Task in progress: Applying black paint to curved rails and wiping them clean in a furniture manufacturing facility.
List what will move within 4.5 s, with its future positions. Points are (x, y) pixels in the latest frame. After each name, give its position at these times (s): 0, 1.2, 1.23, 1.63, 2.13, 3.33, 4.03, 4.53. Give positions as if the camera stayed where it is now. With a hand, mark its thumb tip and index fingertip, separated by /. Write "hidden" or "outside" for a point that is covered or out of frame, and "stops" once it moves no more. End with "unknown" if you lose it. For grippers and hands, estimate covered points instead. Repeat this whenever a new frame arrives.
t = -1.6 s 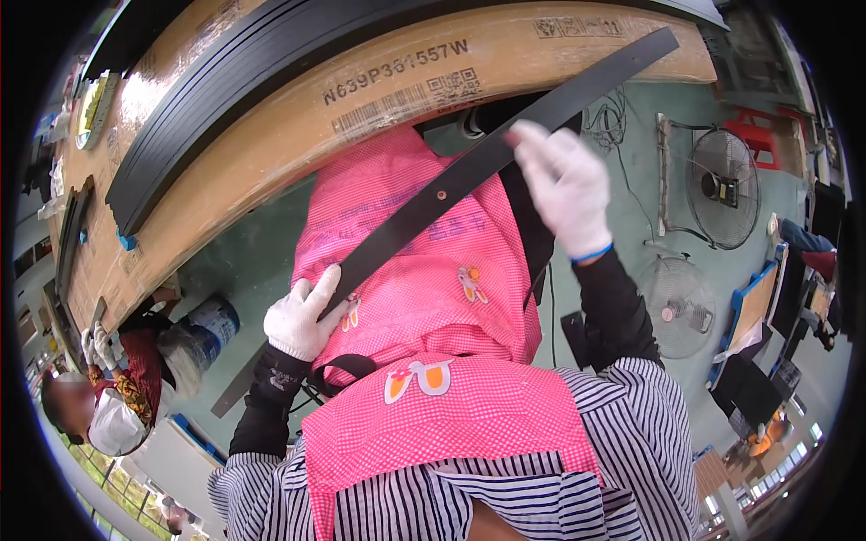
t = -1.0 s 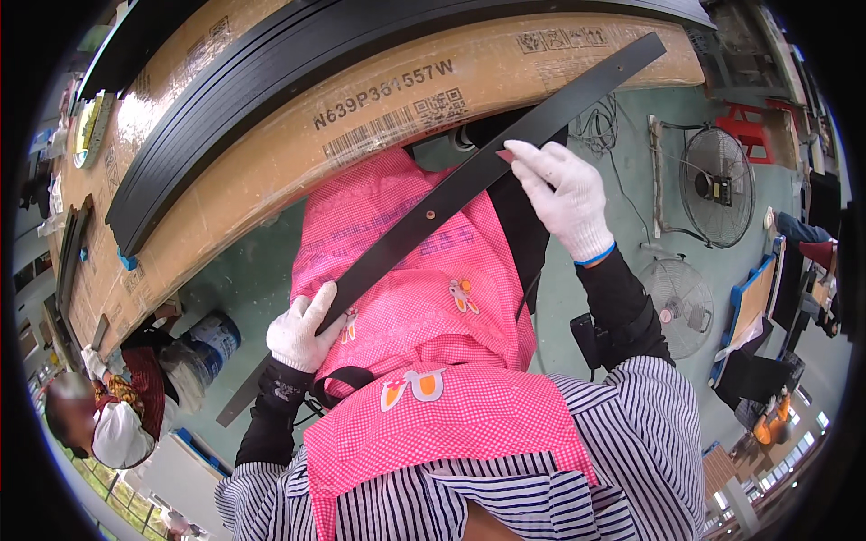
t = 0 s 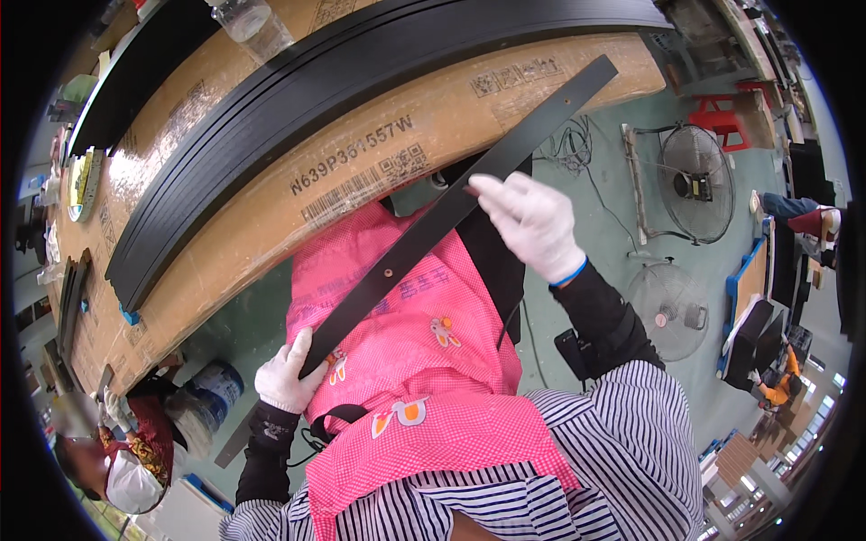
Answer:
long flat black rail with holes: (388, 273) (360, 242) (352, 240) (332, 171) (338, 167) (431, 105) (419, 112) (504, 74)
clear plastic bottle with white cap: (252, 24) (252, 24) (252, 24) (252, 24) (252, 24) (382, 118) (371, 120) (452, 89)
small scraper blade with black grip: (471, 189) (638, 49) (627, 43) (511, 63) (565, 55) hidden hidden hidden
left hand: (326, 366)/(307, 326) (291, 348)/(272, 301) (287, 338)/(269, 290) (253, 260)/(242, 211) (250, 256)/(246, 208) (385, 146)/(369, 96) (367, 149)/(345, 109) (446, 119)/(418, 75)
right hand: (500, 180)/(495, 163) (632, 51)/(634, 48) (631, 45)/(632, 40) (517, 66)/(518, 59) (566, 53)/(574, 55) (597, 36)/(602, 38) stops

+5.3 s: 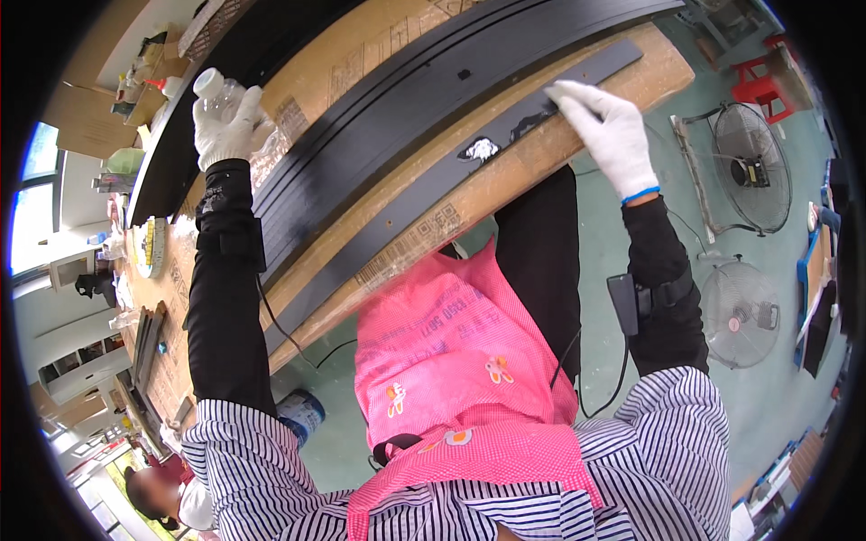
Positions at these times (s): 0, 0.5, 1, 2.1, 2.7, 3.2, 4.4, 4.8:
long flat black rail with holes: (386, 226) (386, 226) (386, 226) (328, 281) (391, 235) (401, 237) (446, 187) (398, 225)
clear plastic bottle with white cap: (226, 103) (238, 132) stops
off-white cloth rag: hidden hidden hidden outside outside outside (361, 218) (515, 150)
small scraper blade with black grip: (551, 93) (546, 114) (499, 142) (508, 126) (431, 63) (378, 29) stops
left hand: (256, 90)/(224, 91) (247, 121)/(222, 120) (280, 269)/(266, 264) (281, 315)/(278, 320) (351, 301)/(340, 279) (352, 295)/(345, 266) (356, 288)/(338, 253) (345, 287)/(332, 253)
right hand: (562, 97)/(559, 84) (554, 118)/(556, 106) (510, 148)/(508, 132) (523, 134)/(521, 118) outside outside (329, 280)/(320, 273) (526, 123)/(525, 110)

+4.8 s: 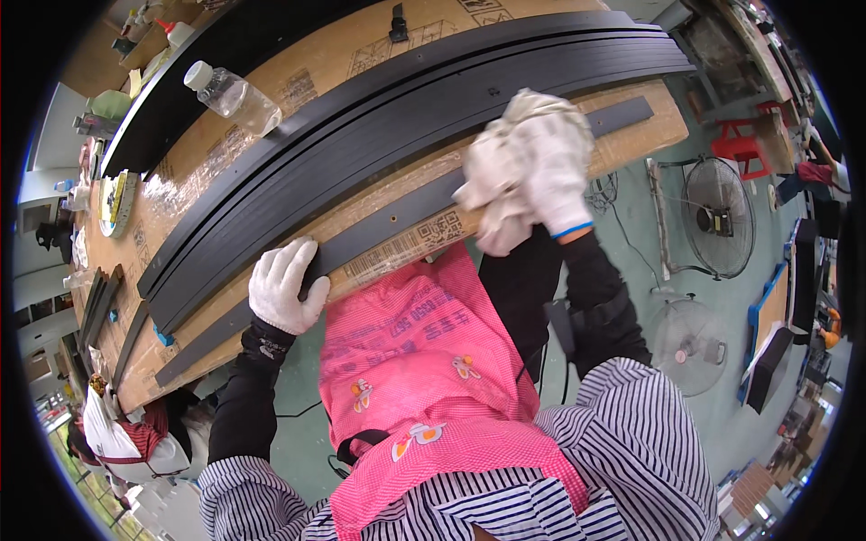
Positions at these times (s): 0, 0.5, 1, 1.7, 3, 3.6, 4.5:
long flat black rail with holes: (382, 225) (387, 224) (386, 224) (388, 221) (372, 230) (393, 217) (318, 264)
off-white cloth rag: (503, 169) (671, 131) (484, 170) (551, 148) (455, 200) (650, 110) (371, 283)
left hand: (318, 280)/(311, 244) (319, 279)/(313, 242) (319, 277)/(311, 241) (324, 276)/(317, 239) (318, 275)/(311, 241) (315, 278)/(307, 242) (308, 290)/(294, 266)
right hand: (520, 146)/(522, 134) (692, 96)/(699, 96) (500, 157)/(499, 145) (550, 121)/(558, 114) (466, 175)/(477, 163) (654, 87)/(656, 84) (352, 261)/(362, 246)

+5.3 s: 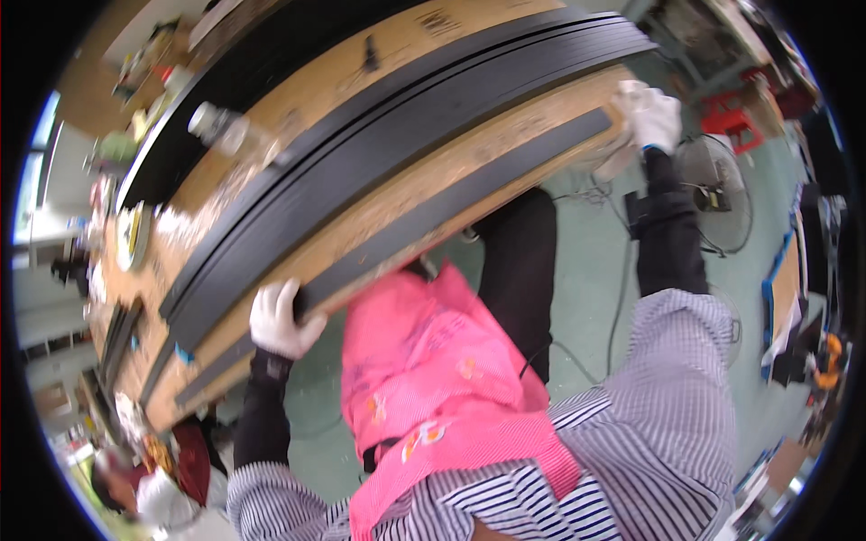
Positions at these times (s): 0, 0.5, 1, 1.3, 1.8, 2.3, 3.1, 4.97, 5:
long flat black rail with holes: (372, 252) (339, 277) (370, 252) (376, 251) (473, 186) (377, 247) (324, 279) hidden hidden
off-white cloth rag: (625, 124) (357, 247) (486, 168) (616, 107) (341, 258) (602, 109) (358, 245) (462, 219) (462, 219)
left hand: (320, 312)/(298, 279) (324, 300)/(311, 280) (305, 285)/(298, 287) (304, 285)/(298, 289) (306, 274)/(301, 279) stops
right hand: (641, 94)/(646, 96) (373, 259)/(359, 219) (496, 163)/(495, 149) (615, 96)/(621, 92) (347, 260)/(349, 247) (604, 94)/(614, 92) (366, 251)/(359, 235) (408, 213)/(434, 200) (406, 214)/(434, 200)

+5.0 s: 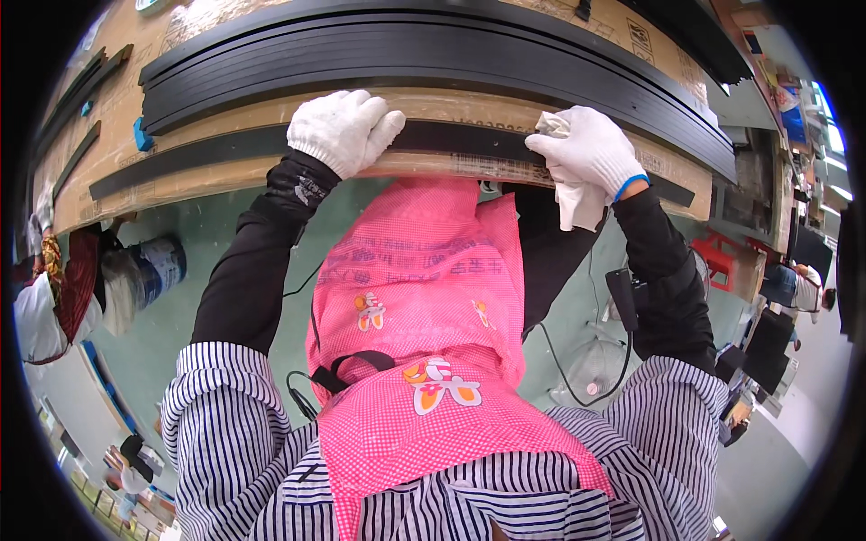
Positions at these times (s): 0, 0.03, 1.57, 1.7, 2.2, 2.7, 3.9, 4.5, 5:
long flat black rail with holes: hidden hidden (416, 136) (415, 133) (442, 143) (481, 151) (570, 227) (518, 183) (667, 161)
off-white cloth rag: (572, 183) (572, 183) (570, 186) (583, 179) (522, 154) (681, 208) (754, 171) (671, 106) (483, 183)
right hand: (532, 142)/(552, 148) (531, 142)/(552, 147) (533, 139)/(555, 141) (543, 133)/(545, 139) (496, 155)/(516, 136) (708, 190)/(712, 196) (783, 190)/(774, 158) (753, 122)/(732, 94) (572, 138)/(569, 105)

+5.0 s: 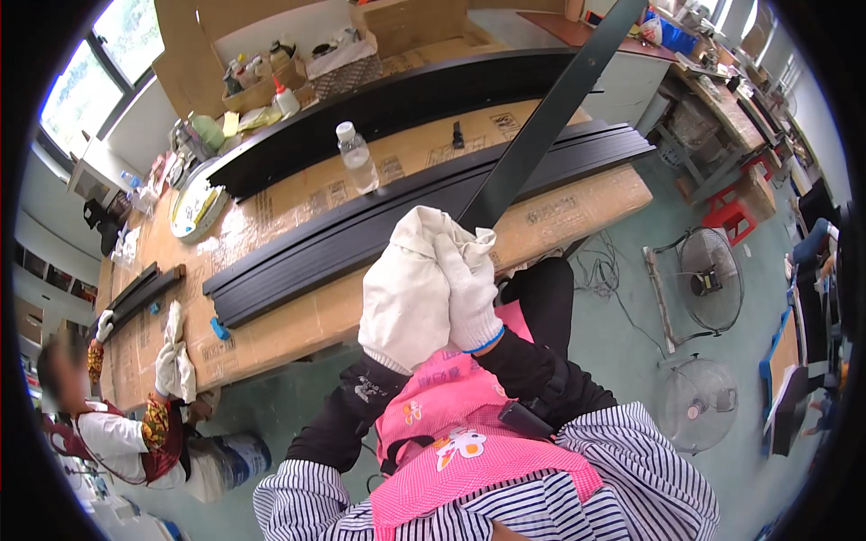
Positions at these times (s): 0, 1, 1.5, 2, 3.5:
long flat black rail with holes: (487, 207) (336, 175) (283, 168) (326, 153) (277, 332)
off-white cloth rag: (410, 284) (486, 288) (638, 315) (517, 183) (613, 147)
right hand: (436, 237)/(430, 223) (410, 207)/(381, 156) (643, 274)/(636, 274) (436, 219)/(439, 147) (640, 83)/(652, 74)

